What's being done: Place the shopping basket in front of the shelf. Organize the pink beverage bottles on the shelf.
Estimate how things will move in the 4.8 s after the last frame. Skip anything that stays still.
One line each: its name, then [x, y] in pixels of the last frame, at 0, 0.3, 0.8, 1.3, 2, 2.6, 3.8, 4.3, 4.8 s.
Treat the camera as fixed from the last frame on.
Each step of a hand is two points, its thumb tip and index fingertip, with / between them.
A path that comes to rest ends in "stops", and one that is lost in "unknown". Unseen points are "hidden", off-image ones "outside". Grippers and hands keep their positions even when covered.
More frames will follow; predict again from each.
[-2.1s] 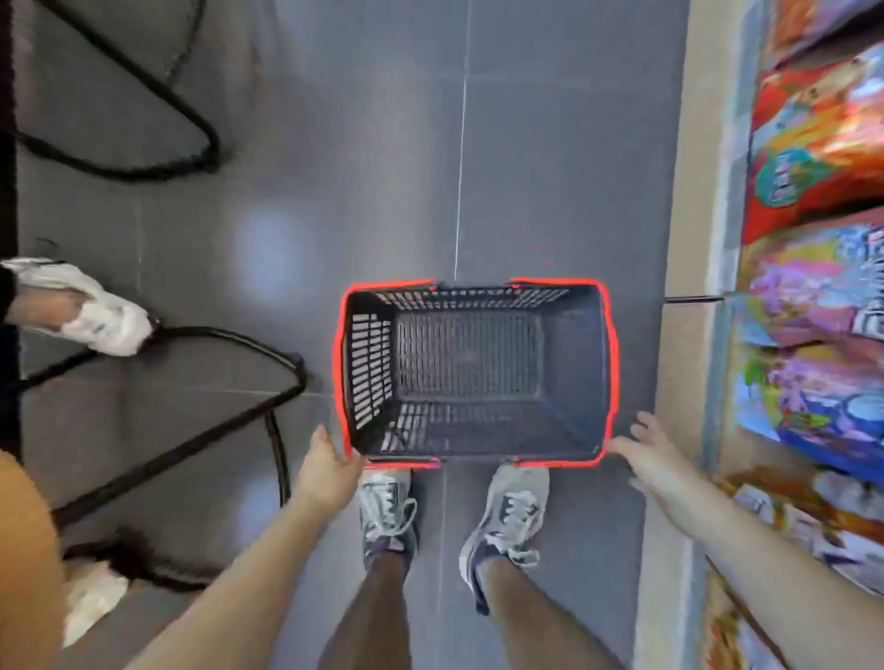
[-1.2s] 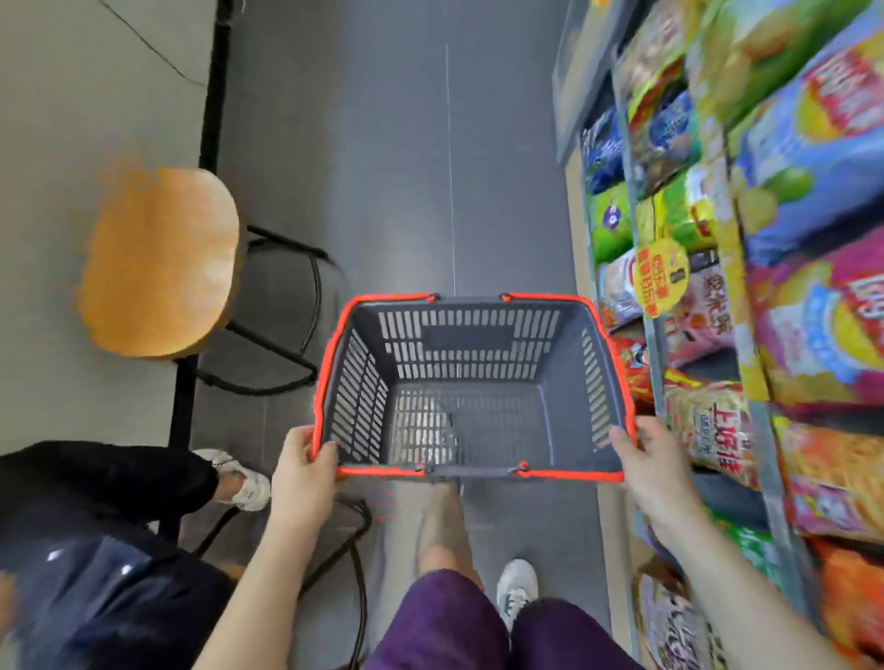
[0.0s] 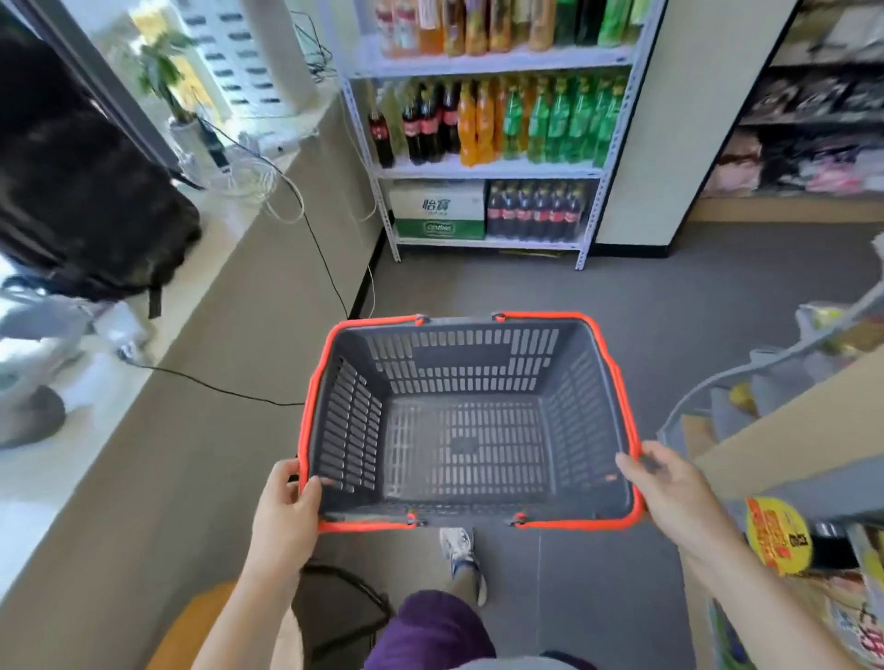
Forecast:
gray shopping basket with red handles: [468, 421] [451, 303] [462, 193] [448, 180] [448, 251] [436, 228] stops
pink beverage bottle with white cap: [387, 25] [387, 25] [387, 25] [387, 25] hidden hidden [383, 4] outside outside
left hand: [314, 480]/[320, 470] [325, 327]/[329, 320] [369, 202]/[375, 193] [381, 197]/[384, 192] [402, 271]/[400, 270] [404, 236]/[408, 237] outside outside outside
right hand: [615, 455]/[613, 461] [565, 340]/[571, 347] [538, 219]/[538, 218] [505, 195]/[498, 190] [486, 266]/[485, 262] [467, 228]/[467, 224] [379, 18]/outside outside outside

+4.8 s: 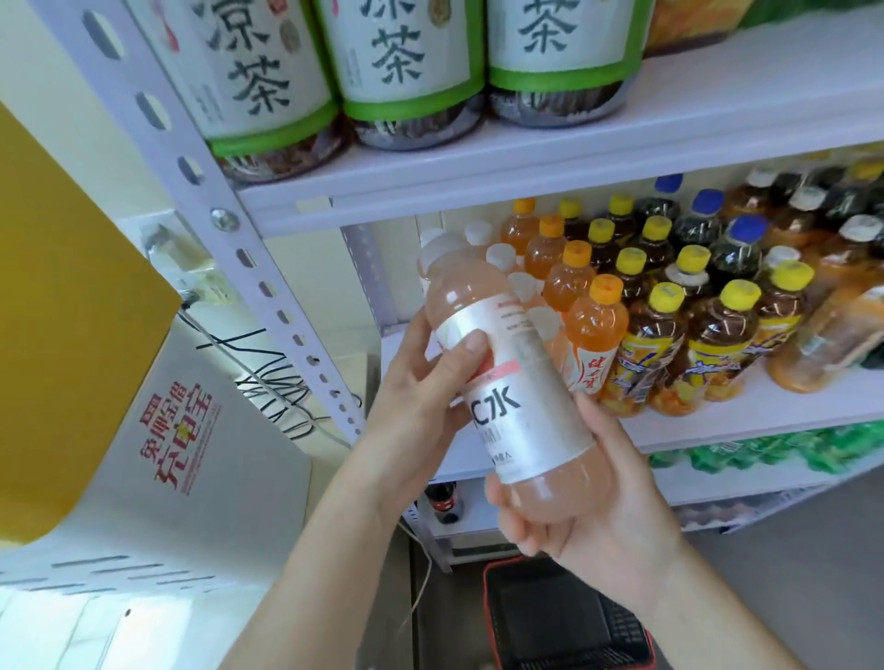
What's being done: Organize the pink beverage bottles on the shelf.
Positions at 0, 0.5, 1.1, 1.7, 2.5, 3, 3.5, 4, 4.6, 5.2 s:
pink beverage bottle with white cap: [514, 384] [508, 395] [496, 397] [501, 393] [490, 397] [489, 385] [553, 393] [480, 370] [409, 312] [403, 295]
pink beverage bottle with white cap: [548, 336] [548, 336] [548, 336] [548, 336] [548, 336] [548, 336] [548, 336] [548, 336] [519, 366] [514, 381]
left hand: [485, 338]/[474, 301] [528, 369]/[467, 313] [470, 316]/[461, 304] [512, 338]/[472, 297] [456, 306]/[438, 289] [432, 290]/[420, 304] [500, 320]/[470, 318] [487, 345]/[435, 304] [419, 304]/[386, 275] [375, 287]/[379, 245]
right hand: [547, 386]/[468, 428] [527, 461]/[534, 383] [527, 501]/[552, 405] [543, 437]/[530, 423] [529, 460]/[501, 438] [531, 468]/[548, 393] [649, 396]/[558, 452] [548, 411]/[536, 399] [546, 379]/[534, 324] [527, 350]/[512, 322]

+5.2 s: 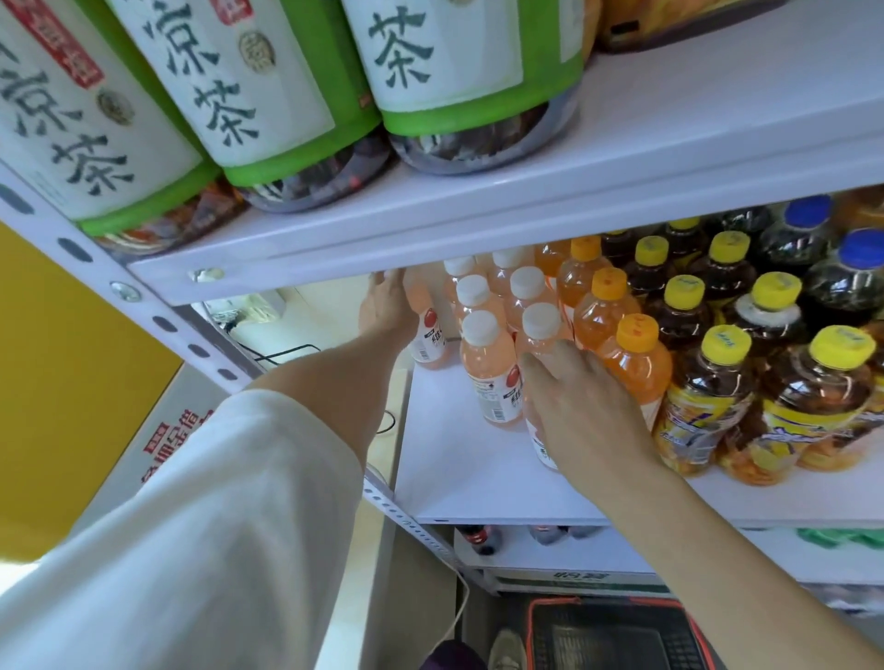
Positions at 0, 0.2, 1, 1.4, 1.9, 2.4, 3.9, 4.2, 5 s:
pink beverage bottle with white cap: [543, 421] [535, 410] [555, 459] [585, 560] [601, 506] [637, 542] [613, 518] [622, 543] [578, 535]
left hand: [397, 312]/[405, 267] [422, 304]/[408, 269] [406, 322]/[414, 289] [598, 592]/[604, 534] [576, 510]/[600, 484] [599, 465]/[601, 426] [545, 415]/[537, 388] [531, 414]/[534, 389] [502, 508]/[488, 465]
right hand: [539, 399]/[525, 364] [530, 416]/[530, 374] [540, 478]/[561, 382] [633, 538]/[620, 376] [604, 669]/[664, 495] [671, 616]/[626, 560] [721, 669]/[690, 546] outside/[693, 554] [631, 638]/[647, 522]

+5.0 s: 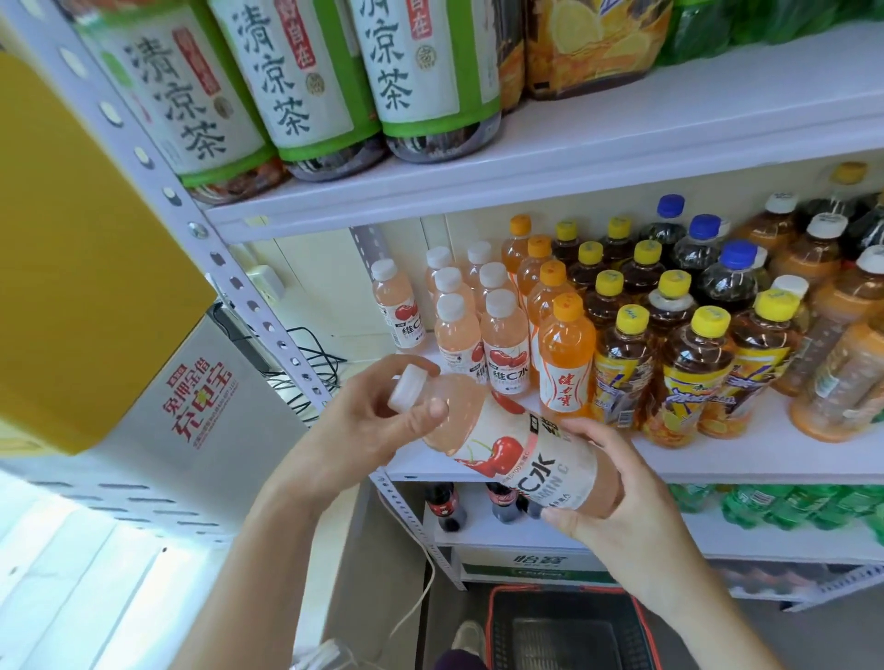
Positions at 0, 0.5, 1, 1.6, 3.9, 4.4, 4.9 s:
pink beverage bottle with white cap: [508, 445] [412, 382] [400, 328] [397, 334] [372, 302] stops
pink beverage bottle with white cap: [460, 336] [460, 336] [446, 311] [443, 317] hidden [224, 342] [267, 349]
left hand: [447, 395]/[442, 381] [411, 354]/[389, 338] [401, 314]/[380, 300] [390, 300]/[368, 282] unknown
right hand: [542, 519]/[555, 428] [498, 397]/[488, 348] [445, 337]/[437, 287] [446, 350]/[432, 316] unknown

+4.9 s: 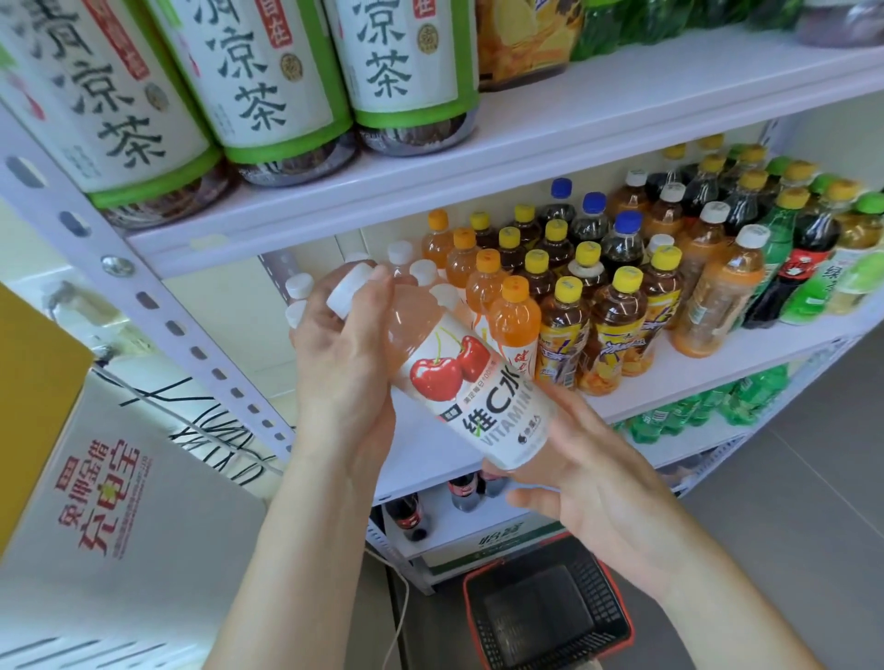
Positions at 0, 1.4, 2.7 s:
pink beverage bottle with white cap: [453, 373] [419, 420] [341, 386]
pink beverage bottle with white cap: [387, 299] [387, 299] [385, 324]
left hand: [387, 275]/[386, 273] [407, 355]/[373, 347] [316, 353]/[304, 332]
right hand: [532, 411]/[505, 381] [466, 417]/[452, 421] [398, 322]/[376, 312]

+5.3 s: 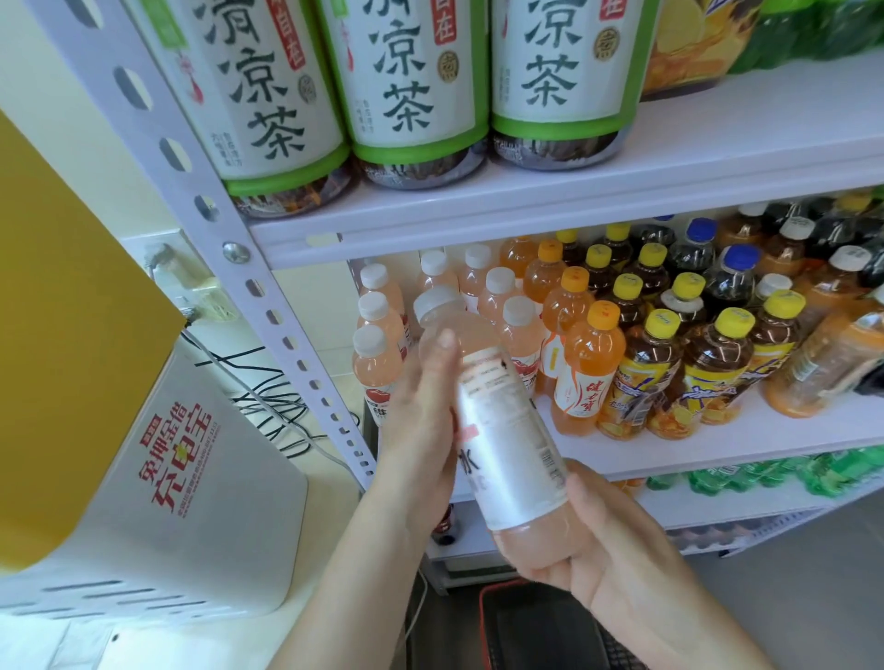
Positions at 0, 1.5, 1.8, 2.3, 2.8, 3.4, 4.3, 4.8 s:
pink beverage bottle with white cap: [500, 431] [548, 427] [630, 445] [679, 450] [472, 415] [424, 422] [399, 406] [384, 397]
pink beverage bottle with white cap: [437, 271] [437, 271] [437, 271] [437, 271] [437, 271] [437, 271] [451, 310] [523, 434]
left hand: [461, 330]/[463, 331] [469, 317]/[484, 320] [482, 303]/[482, 331] [552, 396]/[531, 366] [422, 407]/[417, 369] [369, 381]/[374, 363] [446, 278]/[437, 266] [521, 344]/[499, 351]
right hand: [551, 486]/[509, 460] [529, 575]/[502, 532] [587, 546]/[588, 436] [561, 523]/[560, 427] [520, 451]/[510, 400] [513, 354]/[506, 309] [540, 386]/[527, 350] [567, 441]/[549, 420]

